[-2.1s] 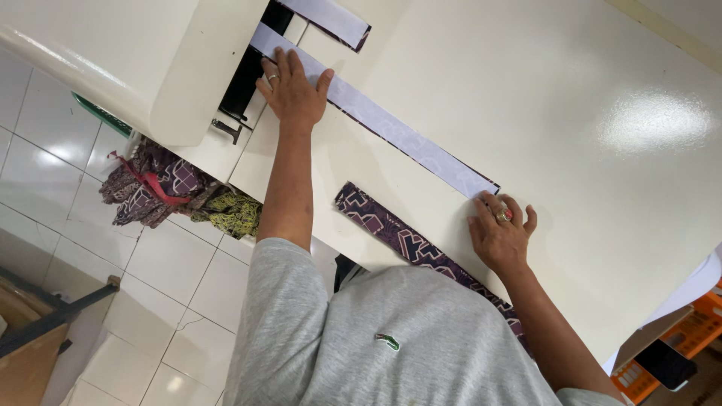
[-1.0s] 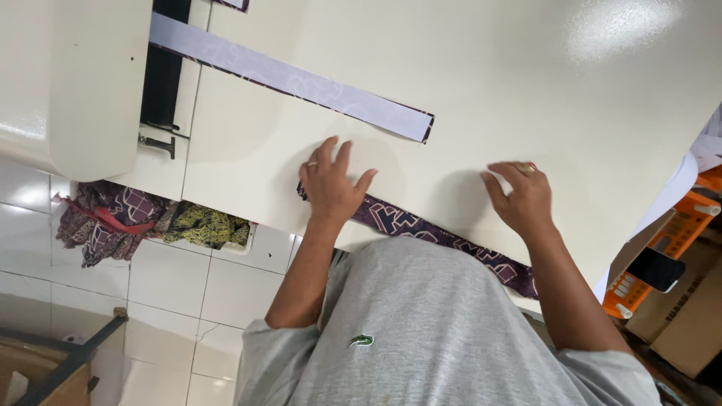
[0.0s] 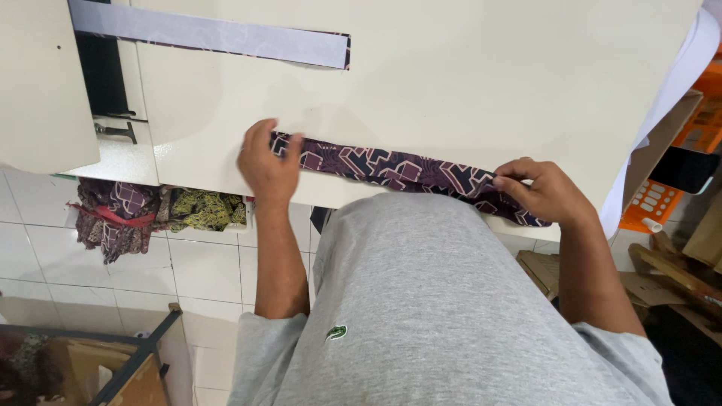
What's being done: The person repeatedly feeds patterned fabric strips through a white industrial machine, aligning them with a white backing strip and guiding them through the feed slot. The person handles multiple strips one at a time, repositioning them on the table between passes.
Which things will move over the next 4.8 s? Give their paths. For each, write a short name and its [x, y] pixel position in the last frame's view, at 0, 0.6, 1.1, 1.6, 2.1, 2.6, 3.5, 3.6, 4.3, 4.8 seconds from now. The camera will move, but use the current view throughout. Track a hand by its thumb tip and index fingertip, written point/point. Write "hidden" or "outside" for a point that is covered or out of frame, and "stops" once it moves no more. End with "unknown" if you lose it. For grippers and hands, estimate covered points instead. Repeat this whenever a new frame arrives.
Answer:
purple patterned fabric strip: [397, 170] [418, 137] [411, 111] [405, 111] [409, 111] [409, 111] [409, 111] [409, 111] [427, 106] [427, 104]
white backing strip: hidden hidden hidden [670, 118] [472, 96] [386, 137] [419, 107] [418, 106] stops
left hand: [309, 136]/[287, 121] [295, 123]/[288, 119] [281, 96]/[262, 82] [308, 111]/[289, 97] [425, 183]/[445, 139] [253, 116]/[249, 113] [267, 100]/[254, 104] [267, 100]/[256, 106] [267, 100]/[262, 101] [311, 111]/[286, 95]
right hand: [495, 180]/[491, 177] [542, 146]/[551, 131] [654, 106]/[668, 108] [671, 129]/[671, 126] [519, 161]/[509, 156] [527, 162]/[525, 156] [565, 114]/[566, 119] [565, 115]/[567, 119] [571, 120]/[577, 122] [543, 133]/[550, 120]

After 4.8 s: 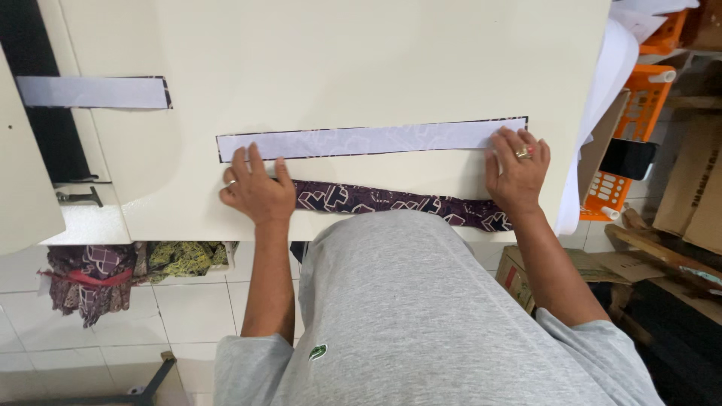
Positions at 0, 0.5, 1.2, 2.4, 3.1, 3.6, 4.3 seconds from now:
purple patterned fabric strip: [372, 147] [269, 106] [6, 6] [77, 30] stops
white backing strip: [372, 140] [266, 97] outside [73, 22] stops
purple patterned fabric strip: hidden hidden hidden [369, 201] [357, 149] [344, 122] [335, 122]
white backing strip: hidden hidden hidden hidden hidden [564, 103] [599, 112]
left hand: [276, 158]/[251, 147] [250, 95]/[201, 80] [57, 19]/[6, 22] [374, 198]/[366, 166] [219, 151]/[212, 148] [221, 136]/[197, 122] [247, 143]/[219, 126]
right hand: [494, 150]/[499, 138] [435, 126]/[445, 102] [296, 62]/[297, 28] [410, 197]/[404, 191] [477, 146]/[484, 144] [561, 101]/[573, 104] [613, 111]/[606, 111]

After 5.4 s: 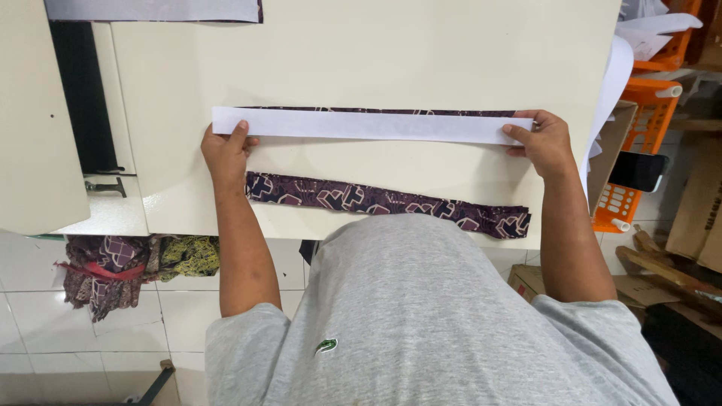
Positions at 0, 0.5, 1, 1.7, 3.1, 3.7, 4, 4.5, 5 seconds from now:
purple patterned fabric strip: [378, 112] [378, 112] [378, 112] [387, 115] [188, 93] [148, 83] [148, 68] stops
white backing strip: [372, 125] [387, 117] [384, 117] [389, 108] [182, 86] [146, 75] [148, 62] stops
purple patterned fabric strip: hidden hidden hidden hidden hidden hidden hidden [384, 204] [390, 180]
left hand: [244, 121]/[239, 121] [249, 116]/[237, 121] [241, 118]/[231, 122] [241, 114]/[240, 114] [142, 61]/[89, 66] [97, 41]/[45, 56] [234, 96]/[189, 80] [411, 207]/[405, 175] [283, 180]/[278, 172]
right hand: [508, 126]/[515, 120] [523, 113]/[532, 114] [528, 112]/[540, 106] [530, 114]/[545, 106] [375, 121]/[376, 96] [356, 118]/[356, 89] [406, 175]/[414, 164] [430, 203]/[427, 199] [498, 171]/[498, 166]

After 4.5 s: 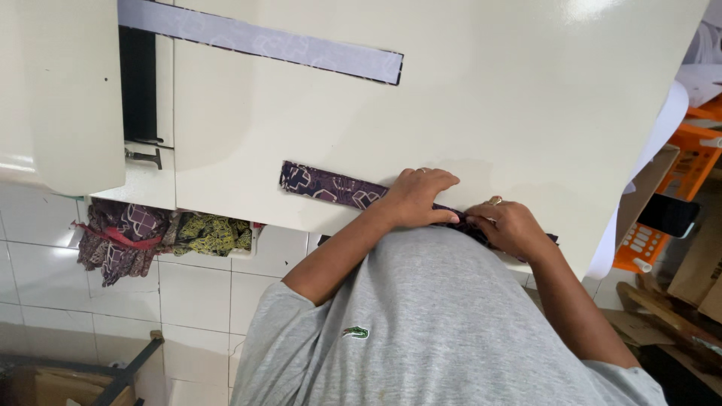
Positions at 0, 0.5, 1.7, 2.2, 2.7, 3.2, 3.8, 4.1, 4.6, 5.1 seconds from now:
purple patterned fabric strip: [434, 212] [447, 189] [440, 131] [440, 131] [440, 131] [440, 131] [440, 131] [440, 131] [443, 134] [445, 136]
white backing strip: hidden hidden [635, 179] [695, 173] [444, 205] [420, 137] [436, 138] [439, 139] [433, 133] [434, 135]
left hand: [456, 220]/[452, 186] [332, 173]/[328, 164] [357, 147]/[343, 132] [435, 185]/[420, 151] [352, 198]/[336, 191] [277, 113]/[270, 105] [286, 114]/[271, 111] [287, 115]/[272, 113] [299, 110]/[277, 105] [292, 113]/[279, 104]
right hand: [472, 219]/[469, 214] [547, 197]/[547, 192] [628, 193]/[630, 192] [685, 187]/[682, 182] [547, 224]/[542, 216] [558, 159]/[558, 160] [558, 158]/[563, 163] [562, 158]/[565, 161] [562, 159]/[576, 167] [565, 158]/[582, 167]

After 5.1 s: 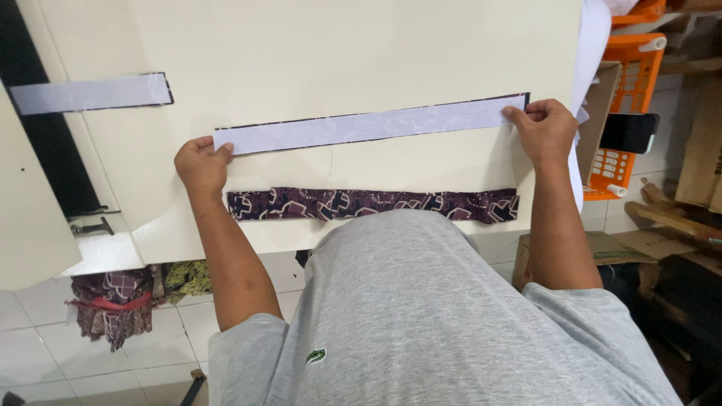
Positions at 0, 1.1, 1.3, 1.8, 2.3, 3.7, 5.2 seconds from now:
purple patterned fabric strip: [372, 130] [370, 133] [369, 130] [308, 145] [218, 154] [138, 152] [138, 152]
white backing strip: [372, 125] [370, 128] [369, 126] [299, 143] [199, 158] [137, 151] [137, 151]
left hand: [229, 145]/[215, 140] [238, 150]/[238, 143] [277, 150]/[237, 140] [238, 139]/[183, 148] [141, 144]/[97, 156] [199, 174]/[163, 174] [187, 151]/[164, 140]
right hand: [507, 110]/[527, 114] [511, 119]/[513, 118] [504, 136]/[505, 118] [451, 151]/[457, 124] [380, 155]/[377, 131] [369, 184]/[373, 170] [479, 180]/[481, 177]

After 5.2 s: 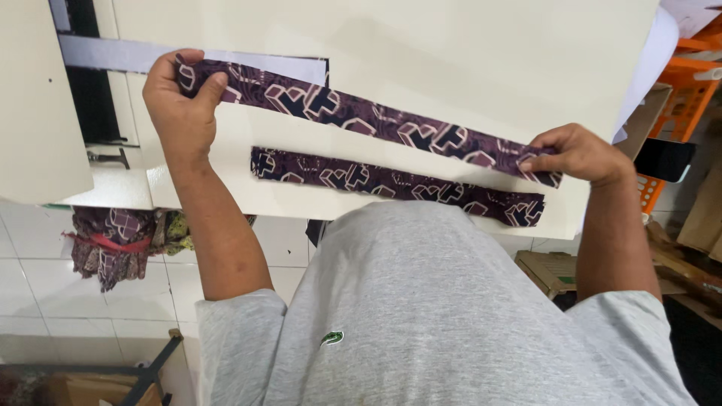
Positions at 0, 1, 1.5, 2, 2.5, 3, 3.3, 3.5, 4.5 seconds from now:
purple patterned fabric strip: [367, 117] [400, 26] [408, 26] stops
white backing strip: hidden hidden [652, 87] [636, 64] [378, 103] [399, 40] [399, 39] [407, 38] [401, 29]
left hand: [228, 74]/[205, 57] [290, 44]/[244, 16] [281, 72]/[243, 45] [452, 151]/[453, 103] [220, 58]/[242, 52] [239, 22]/[233, 25] [236, 26]/[224, 32] [237, 27]/[223, 33] [265, 30]/[240, 24]
right hand: [520, 166]/[521, 163] [575, 64]/[596, 45] [647, 96]/[658, 94] [642, 98]/[637, 91] [515, 146]/[513, 142] [567, 41]/[566, 46] [559, 44]/[563, 47] [556, 44]/[561, 48] [564, 41]/[575, 45]

